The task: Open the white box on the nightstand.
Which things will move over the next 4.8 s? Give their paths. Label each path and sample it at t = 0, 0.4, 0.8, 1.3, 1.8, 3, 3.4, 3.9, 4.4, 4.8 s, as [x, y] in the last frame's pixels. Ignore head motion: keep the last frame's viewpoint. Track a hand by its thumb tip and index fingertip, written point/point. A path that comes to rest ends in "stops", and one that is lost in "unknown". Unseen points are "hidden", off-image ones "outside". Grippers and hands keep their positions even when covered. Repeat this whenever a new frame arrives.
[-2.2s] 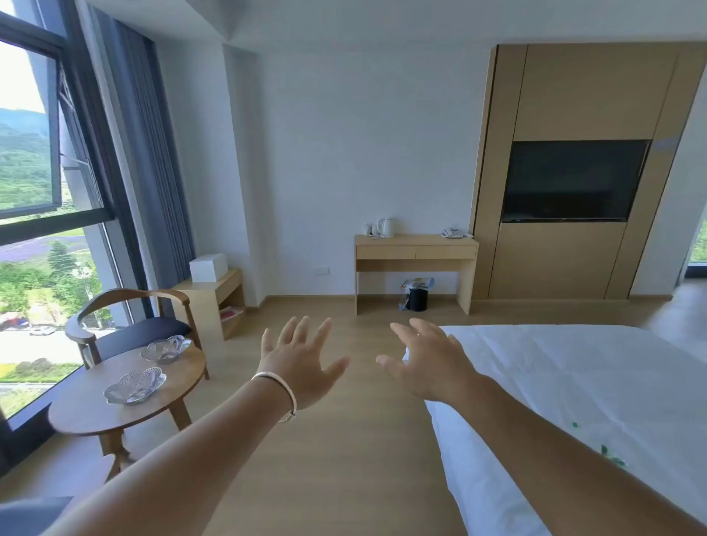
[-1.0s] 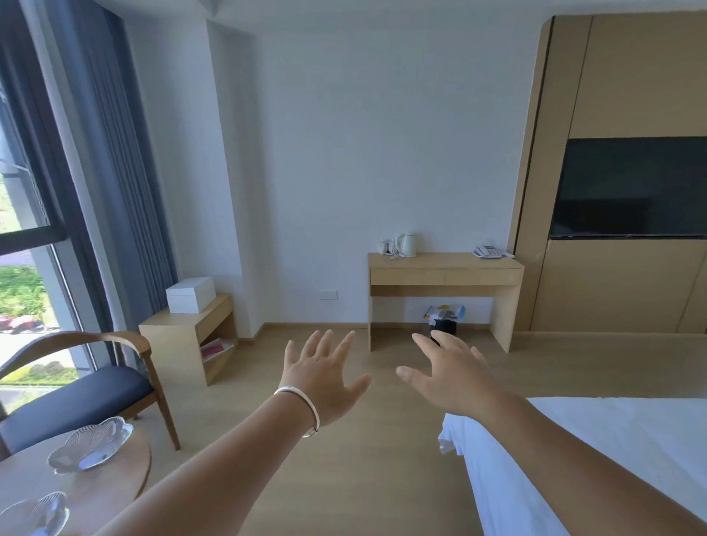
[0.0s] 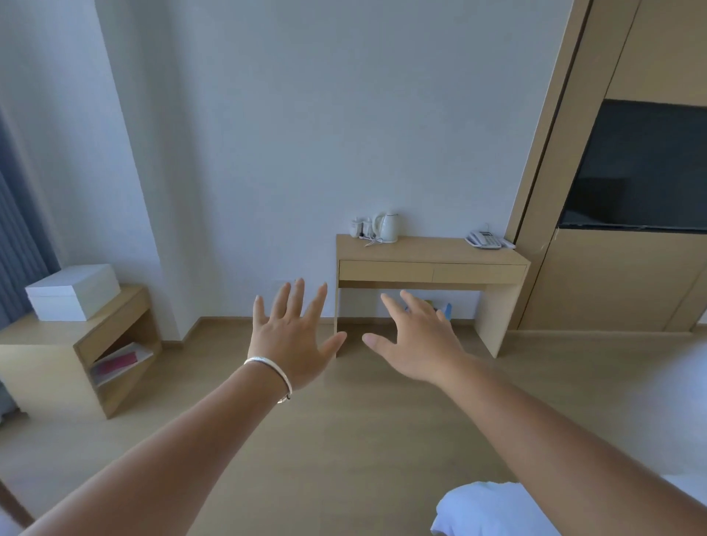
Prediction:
left hand: [341, 329]/[322, 278] [329, 279]/[314, 248] [328, 241]/[316, 220] [300, 223]/[288, 208] [239, 215]/[224, 206] [104, 221]/[80, 216] [72, 229]/[47, 227] [58, 239]/[34, 239] [54, 254]/[32, 260] [50, 277]/[36, 291]
right hand: [365, 332]/[385, 290] [341, 281]/[354, 259] [339, 243]/[347, 229] [311, 223]/[317, 212] [251, 217]/[252, 208] [116, 219]/[107, 211] [85, 226]/[77, 219] [71, 236]/[63, 232] [63, 252]/[59, 251] [75, 263]/[79, 262]

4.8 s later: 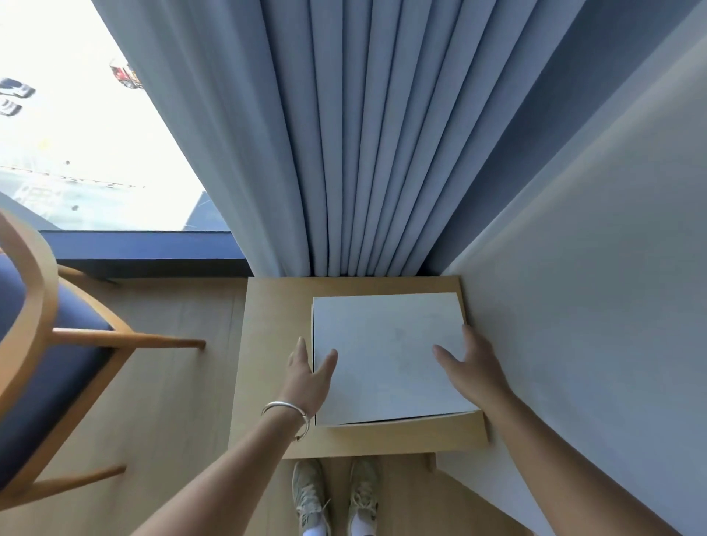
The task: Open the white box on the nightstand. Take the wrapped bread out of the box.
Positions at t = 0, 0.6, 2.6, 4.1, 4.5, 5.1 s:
white box lid: [390, 356] [394, 355] hidden [263, 382] stops
left hand: [335, 352]/[302, 337] [344, 358]/[332, 349] unknown

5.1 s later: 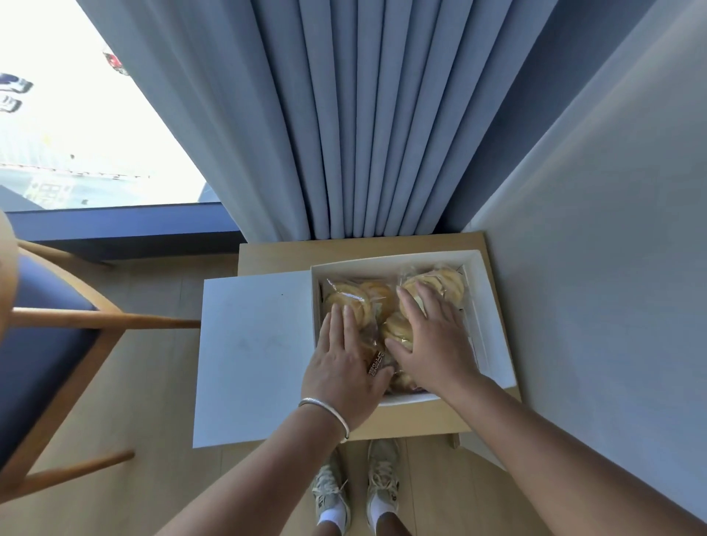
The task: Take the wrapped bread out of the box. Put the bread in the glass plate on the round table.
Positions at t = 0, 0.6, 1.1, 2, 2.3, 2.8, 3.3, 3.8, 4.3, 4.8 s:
wrapped bread with dark label: [368, 354] [368, 361] [371, 362] [241, 292] outside hidden hidden hidden hidden outside
round bread in clear wrapper: [349, 303] [349, 303] [359, 306] [303, 230] outside hidden hidden hidden hidden outside
left hand: [392, 360]/[346, 302] [389, 377]/[352, 328] [384, 367]/[361, 327] [245, 331]/[197, 237] outside unknown
right hand: [386, 336]/[401, 285] [359, 318]/[358, 277] [375, 309]/[368, 287] [352, 227]/[340, 187] [105, 286]/[67, 245] outside unknown

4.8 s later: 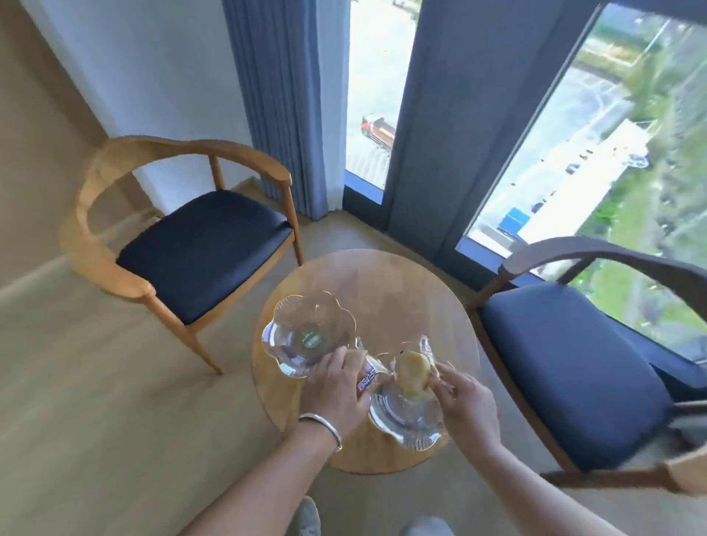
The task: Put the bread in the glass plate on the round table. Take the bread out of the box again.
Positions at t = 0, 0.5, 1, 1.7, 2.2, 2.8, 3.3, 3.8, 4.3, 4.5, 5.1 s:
wrapped bread with dark label: [367, 374] [392, 402] [397, 403] [399, 421] [409, 409] stops
round bread in clear wrapper: [412, 372] [437, 416] [431, 411] [429, 410] [419, 419] stops
left hand: [368, 388]/[364, 353] [405, 408]/[398, 386] [416, 412]/[402, 390] [393, 438]/[405, 394] [416, 420]/[418, 376] [698, 499]/outside outside unknown
right hand: [432, 382]/[429, 366] [451, 431]/[447, 424] [439, 423]/[441, 417] [422, 446]/[425, 410] [429, 423]/[441, 390] outside outside unknown

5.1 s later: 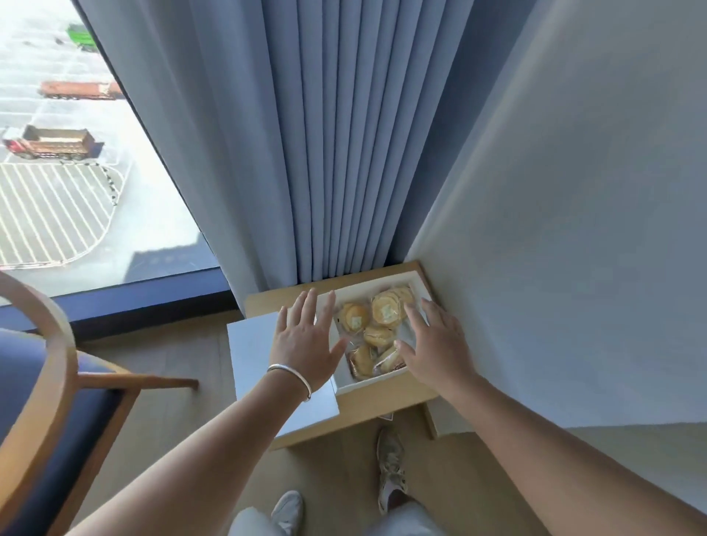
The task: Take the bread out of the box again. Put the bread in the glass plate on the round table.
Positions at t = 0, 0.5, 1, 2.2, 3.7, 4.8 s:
wrapped bread with green label: [361, 360] [361, 360] [365, 360] [343, 317] hidden hidden
wrapped bread with green label: [387, 308] [387, 308] [384, 310] [379, 287] hidden hidden
left hand: [348, 333]/[332, 290] [375, 342]/[352, 310] [358, 349]/[358, 323] [346, 335]/[330, 298] unknown
right hand: [398, 335]/[408, 298] [409, 321]/[408, 286] [392, 325]/[378, 288] [378, 305]/[375, 266] unknown

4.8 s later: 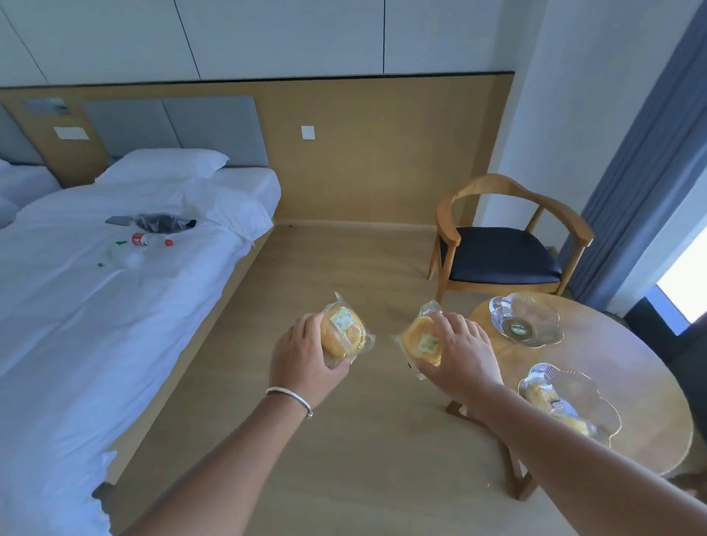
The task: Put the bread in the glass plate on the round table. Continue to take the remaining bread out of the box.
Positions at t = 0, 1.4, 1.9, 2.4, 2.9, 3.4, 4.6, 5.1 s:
wrapped bread with green label: [342, 330] [505, 202] [533, 250] [517, 289] [516, 301] [521, 281] hidden hidden
wrapped bread with green label: [423, 339] [525, 235] [539, 275] [522, 306] [519, 313] [527, 299] hidden hidden
left hand: [348, 364]/[324, 320] [496, 225]/[503, 205] [525, 266]/[543, 256] [509, 300]/[522, 292] [508, 312]/[520, 305] [542, 286]/[567, 279] [618, 500]/outside outside
right hand: [415, 360]/[430, 318] [514, 245]/[543, 243] [524, 282]/[558, 290] [509, 307]/[534, 319] [510, 314]/[533, 325] [538, 302]/[568, 311] outside outside

